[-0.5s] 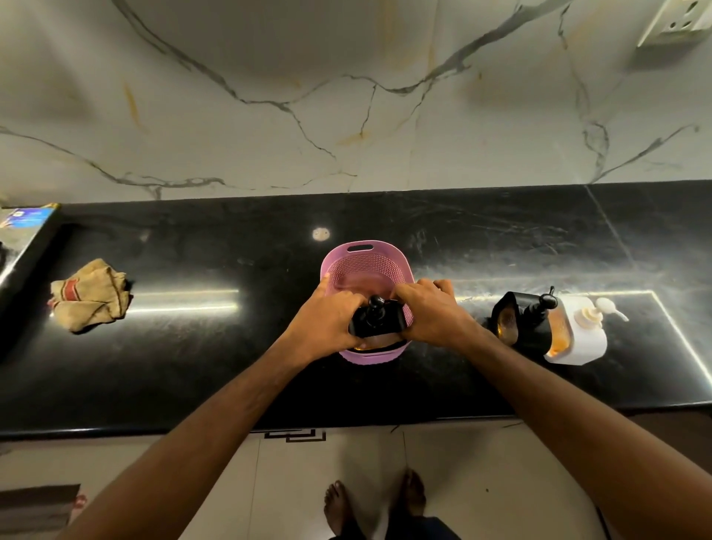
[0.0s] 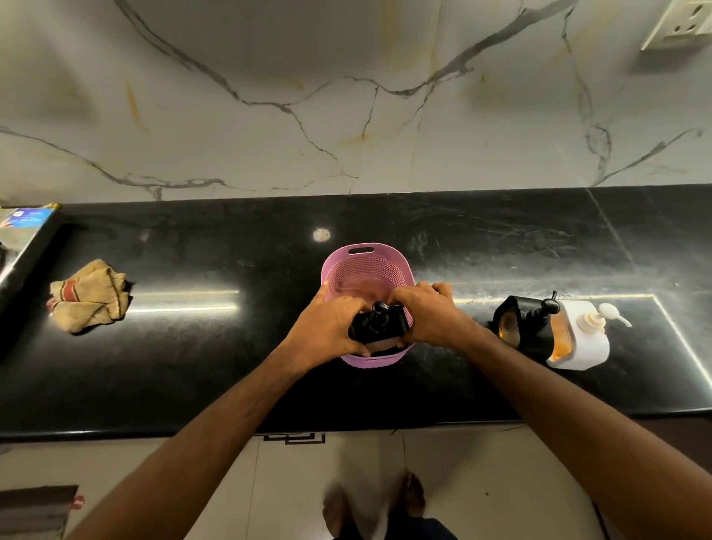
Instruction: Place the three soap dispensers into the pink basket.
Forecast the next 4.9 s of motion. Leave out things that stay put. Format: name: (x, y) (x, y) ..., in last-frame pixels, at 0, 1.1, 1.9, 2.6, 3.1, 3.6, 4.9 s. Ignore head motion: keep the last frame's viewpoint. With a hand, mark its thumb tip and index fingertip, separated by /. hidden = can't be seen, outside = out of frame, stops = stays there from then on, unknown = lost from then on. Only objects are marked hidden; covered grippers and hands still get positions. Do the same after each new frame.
black soap dispenser: (525, 326) (532, 331) (529, 327) (526, 322) (494, 266) (388, 237) (367, 293)
left hand: (371, 348)/(367, 310) (498, 298)/(496, 290) (513, 309)/(545, 303) (510, 303)/(538, 303) (463, 259)/(487, 238) (373, 246)/(376, 211) (360, 309)/(343, 289)
right hand: (396, 335)/(390, 307) (523, 337)/(545, 312) (525, 345)/(571, 338) (519, 334)/(555, 329) (505, 275)/(524, 263) (406, 249)/(411, 219) (390, 301)/(382, 281)

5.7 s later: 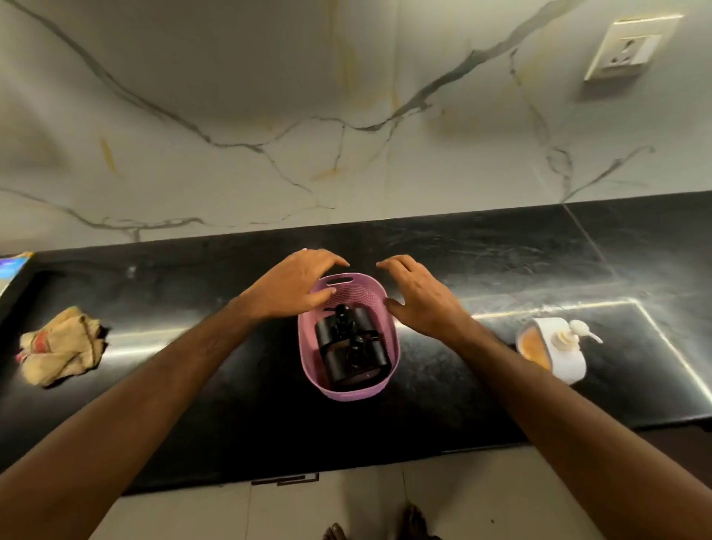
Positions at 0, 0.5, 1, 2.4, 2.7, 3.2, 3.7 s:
white soap dispenser: (553, 349) (553, 350) (554, 352) (415, 248) (355, 255) (337, 288) (337, 294)
left hand: (338, 289)/(346, 266) (481, 295)/(502, 271) (543, 334)/(579, 311) (395, 253)/(405, 218) (340, 265)/(339, 230) (323, 301)/(319, 271) (330, 307)/(320, 286)
right hand: (378, 301)/(378, 265) (520, 327)/(564, 285) (555, 362)/(611, 358) (427, 267)/(445, 236) (370, 269)/(380, 238) (355, 294)/(354, 270) (347, 305)/(351, 281)

